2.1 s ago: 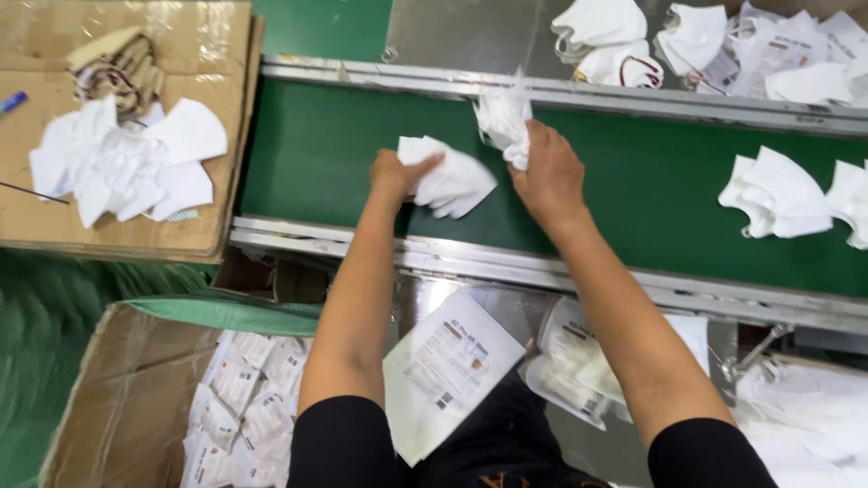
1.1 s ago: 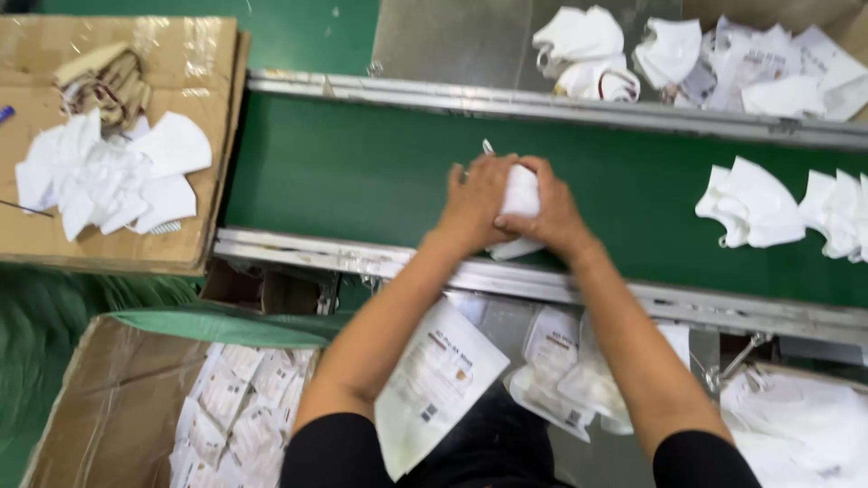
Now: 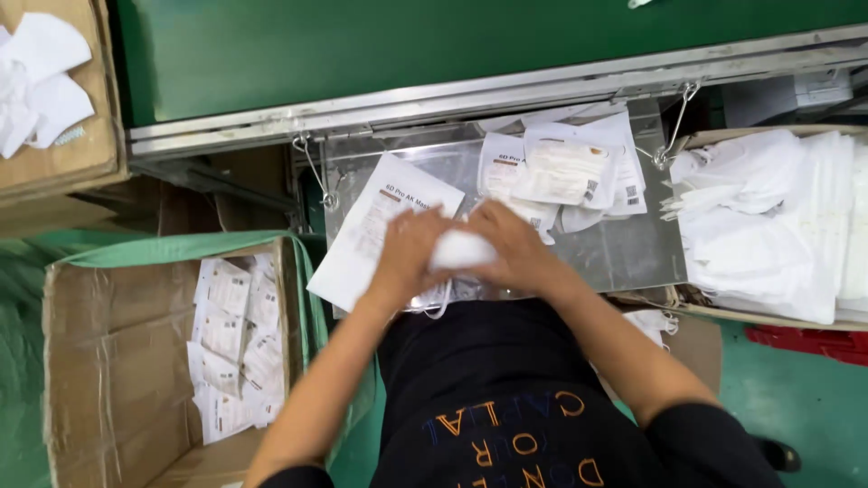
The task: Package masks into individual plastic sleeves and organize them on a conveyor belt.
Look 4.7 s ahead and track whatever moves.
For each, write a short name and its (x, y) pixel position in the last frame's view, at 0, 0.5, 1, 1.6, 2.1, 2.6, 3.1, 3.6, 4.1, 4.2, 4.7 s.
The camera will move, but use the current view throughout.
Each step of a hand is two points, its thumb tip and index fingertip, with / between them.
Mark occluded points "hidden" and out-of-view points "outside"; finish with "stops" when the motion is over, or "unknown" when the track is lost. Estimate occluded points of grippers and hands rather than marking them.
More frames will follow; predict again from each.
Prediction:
stack of white masks: (461, 251) (508, 211) (463, 188) (500, 165) (467, 147) (433, 180) (472, 210) hidden hidden hidden hidden
printed plastic mask sleeve: (380, 226) (397, 237) (454, 239) (425, 233) (458, 224) (424, 240) (462, 261) (466, 253) (445, 245) (452, 248) (470, 219)
left hand: (457, 277)/(454, 217) (418, 185)/(411, 177) (455, 228)/(464, 207) (429, 203)/(428, 194) (472, 213)/(474, 204) (440, 213)/(418, 171) (479, 228)/(465, 200) (468, 212)/(462, 204) (443, 202)/(441, 206) (442, 200)/(438, 203) (433, 163)/(433, 175)
right hand: (464, 258)/(458, 215) (514, 214)/(515, 181) (452, 223)/(462, 169) (499, 186)/(500, 131) (480, 174)/(474, 142) (461, 214)/(445, 182) (492, 237)/(479, 217) (484, 236)/(470, 222) (441, 226)/(441, 208) (439, 224)/(441, 210) (532, 215)/(543, 203)

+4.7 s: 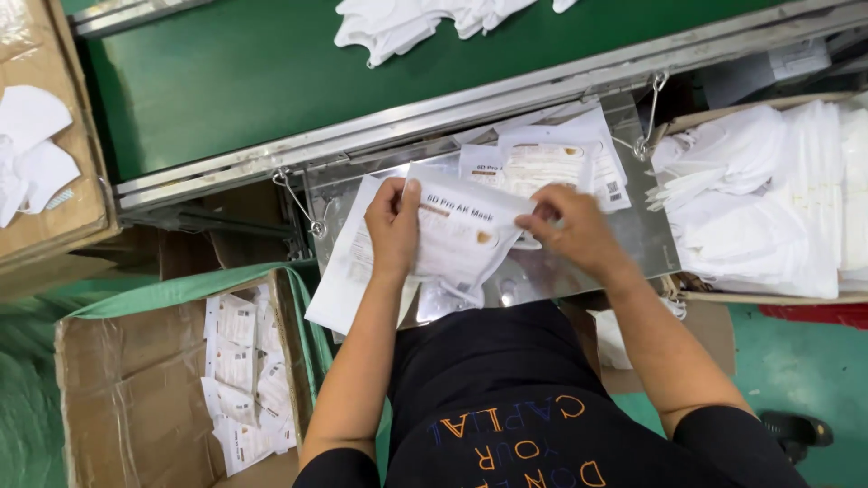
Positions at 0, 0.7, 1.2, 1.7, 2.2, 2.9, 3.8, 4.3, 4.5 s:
printed plastic mask sleeve: (461, 233) (486, 214) (517, 192) stops
pile of packaged masks: (549, 165) (570, 182) (582, 158) stops
stack of white masks: (387, 27) (387, 27) (387, 27) (375, 52) (442, 26) outside (495, 165) (447, 178) (446, 193)
printed plastic mask sleeve: (351, 258) (351, 258) (351, 258) (351, 258) (351, 258) (351, 258) (377, 263) (413, 242) (426, 244)
left hand: (415, 185)/(417, 196) (435, 183)/(422, 177) (377, 104)/(373, 90) (375, 58)/(338, 56) (435, 50)/(413, 6) (385, 57)/(355, 34) (404, 210)/(400, 195) (425, 223)/(427, 204) (420, 234)/(407, 215)
right hand: (519, 225)/(528, 211) (586, 220)/(564, 185) outside (429, 50)/outside (458, 58)/outside outside (504, 161)/(517, 117) (448, 201)/(450, 152) (444, 206)/(443, 159)

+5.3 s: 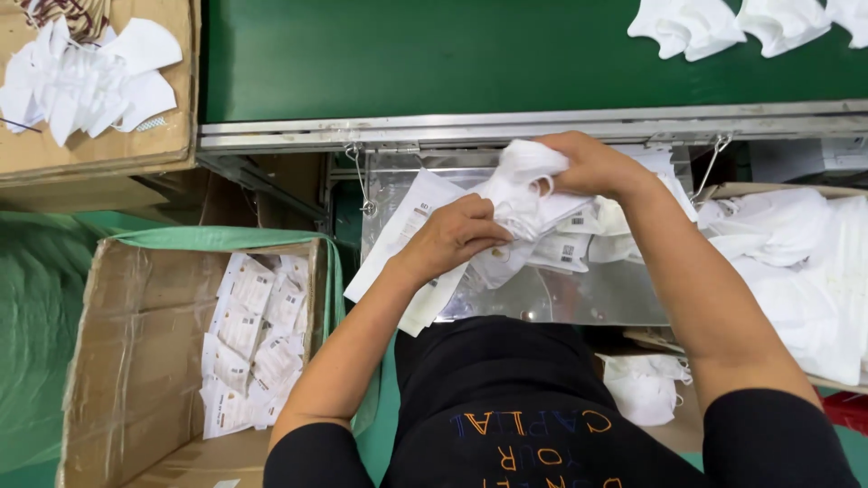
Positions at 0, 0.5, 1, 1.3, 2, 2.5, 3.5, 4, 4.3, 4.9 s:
pile of packaged masks: (617, 217) (617, 217) (617, 217) (617, 217) (617, 217) (640, 226) hidden hidden hidden hidden
stack of white masks: (523, 176) (490, 179) (497, 212) (504, 226) hidden hidden hidden hidden hidden hidden
printed plastic mask sleeve: (502, 244) (490, 244) (493, 259) (501, 270) (477, 271) (558, 211) hidden hidden hidden hidden
small bunch of white masks: hidden hidden hidden hidden hidden hidden (744, 236) (633, 271) (582, 249) (573, 227)
left hand: (494, 247)/(500, 235) (499, 211)/(463, 148) (502, 244)/(483, 214) (518, 253)/(499, 220) (476, 207)/(475, 210) (553, 193)/(514, 188) unknown
right hand: (532, 196)/(517, 165) (525, 214)/(498, 175) (526, 239)/(516, 223) (524, 251)/(516, 240) (489, 231)/(497, 226) (672, 216)/(681, 209) (747, 207)/(757, 203) (662, 286)/(664, 273) (754, 309)/(792, 310) (839, 304)/(847, 298)

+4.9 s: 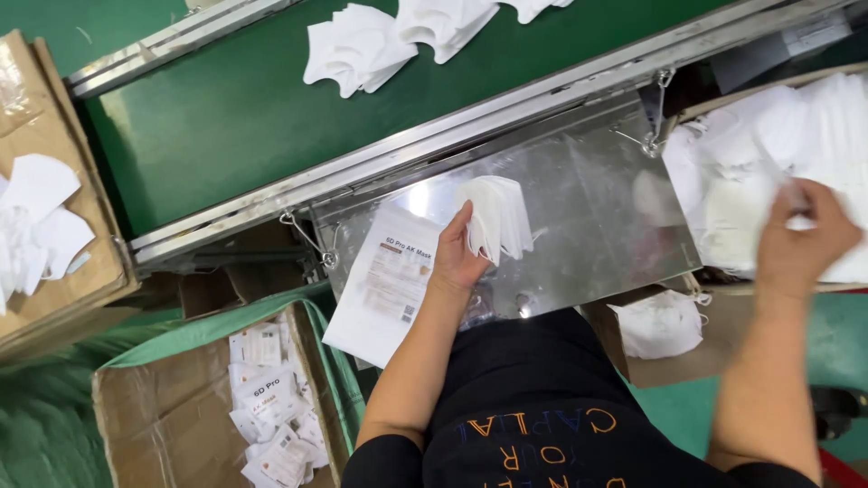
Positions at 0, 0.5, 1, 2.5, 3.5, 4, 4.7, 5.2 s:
small bunch of white masks: (495, 217) (371, 72) hidden hidden hidden hidden hidden hidden
stack of white masks: (357, 50) (357, 50) (370, 60) (369, 62) (449, 242) (466, 289) (452, 255) (537, 233)
printed plastic mask sleeve: (387, 285) (387, 285) (387, 285) (387, 285) (387, 285) (387, 285) (449, 313) (456, 287)
left hand: (468, 207)/(486, 195) (359, 66)/(332, 45) (389, 80)/(343, 78) (419, 108)/(393, 59) (462, 278)/(422, 197) (461, 272)/(449, 237) (452, 283)/(442, 262) (459, 272)/(454, 262)
right hand: (774, 208)/(779, 200) (528, 48)/outside (451, 62)/(448, 20) (398, 110)/(392, 41) (461, 241)/(468, 214) (489, 274)/(482, 240) (460, 265)/(454, 224) (502, 237)/(503, 198)

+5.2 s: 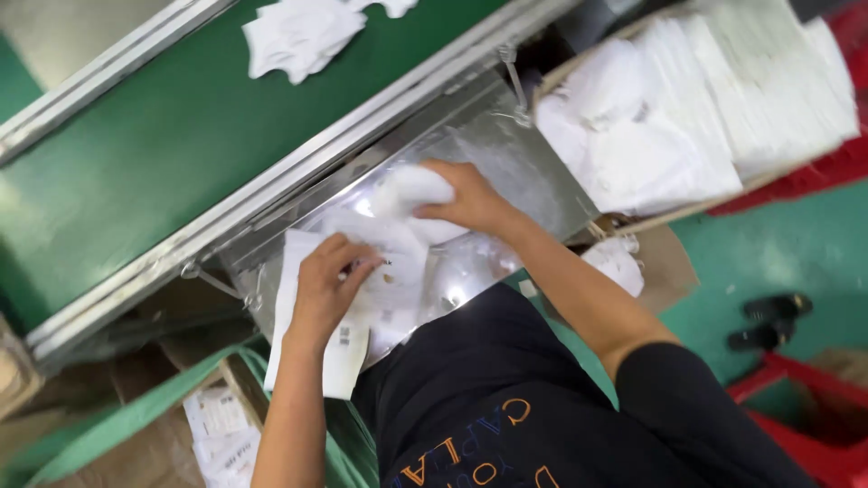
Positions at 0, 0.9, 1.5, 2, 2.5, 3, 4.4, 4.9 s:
stack of white masks: (418, 197) (336, 178) (370, 224) (389, 208) hidden hidden hidden hidden
printed plastic mask sleeve: (387, 278) (346, 255) (374, 282) (395, 253) (379, 281) (434, 196) (460, 176) (460, 176)
stack of white masks: (301, 37) (301, 37) (301, 37) (301, 37) (301, 37) (301, 37) (322, 75) (341, 50)
left hand: (382, 262)/(374, 253) (383, 248)/(376, 239) (378, 261)/(341, 235) (394, 242)/(375, 223) (357, 247)/(353, 246) (404, 189)/(381, 178) (345, 99)/(291, 39) (252, 153)/(213, 136)
right hand: (415, 216)/(407, 179) (350, 208)/(330, 168) (413, 246)/(386, 222) (427, 245)/(403, 237) (366, 257)/(368, 241) (496, 21)/outside (326, 115)/(295, 8) (331, 26)/(332, 19)

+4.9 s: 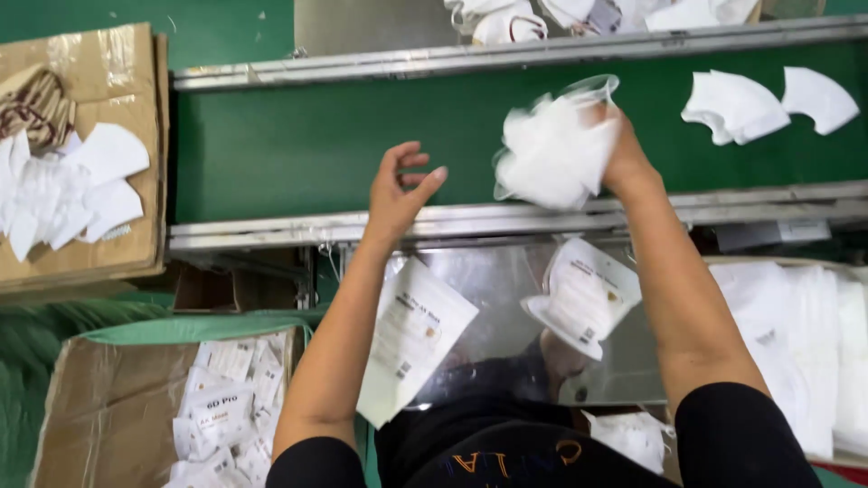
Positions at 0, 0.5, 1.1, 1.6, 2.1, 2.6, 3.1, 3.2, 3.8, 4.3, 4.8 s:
stack of white masks: (556, 149) (485, 348) (480, 358) (535, 301) (513, 312) (559, 324) (529, 291) (519, 278) (510, 328) hidden hidden
printed plastic mask sleeve: (414, 335) (414, 335) (414, 335) (428, 342) (501, 366) (505, 358) (495, 356) (481, 350) (489, 364) (512, 364) (502, 359)
left hand: (441, 182)/(418, 151) (493, 348)/(491, 282) (476, 362)/(478, 316) (430, 315)/(437, 308) (479, 347)/(480, 336) (493, 340)/(507, 327) (509, 324)/(510, 316) (508, 327)/(509, 319) (497, 339)/(487, 306) (498, 341)/(495, 321) (476, 309)/(472, 309)
right hand: (565, 132)/(565, 127) (490, 331)/(498, 305) (487, 365)/(494, 323) (534, 295)/(544, 269) (505, 318)/(507, 285) (565, 315)/(546, 276) (530, 321)/(513, 265) (522, 312)/(516, 255) (526, 351)/(506, 324) (514, 352)/(501, 342) (477, 326)/(487, 316)

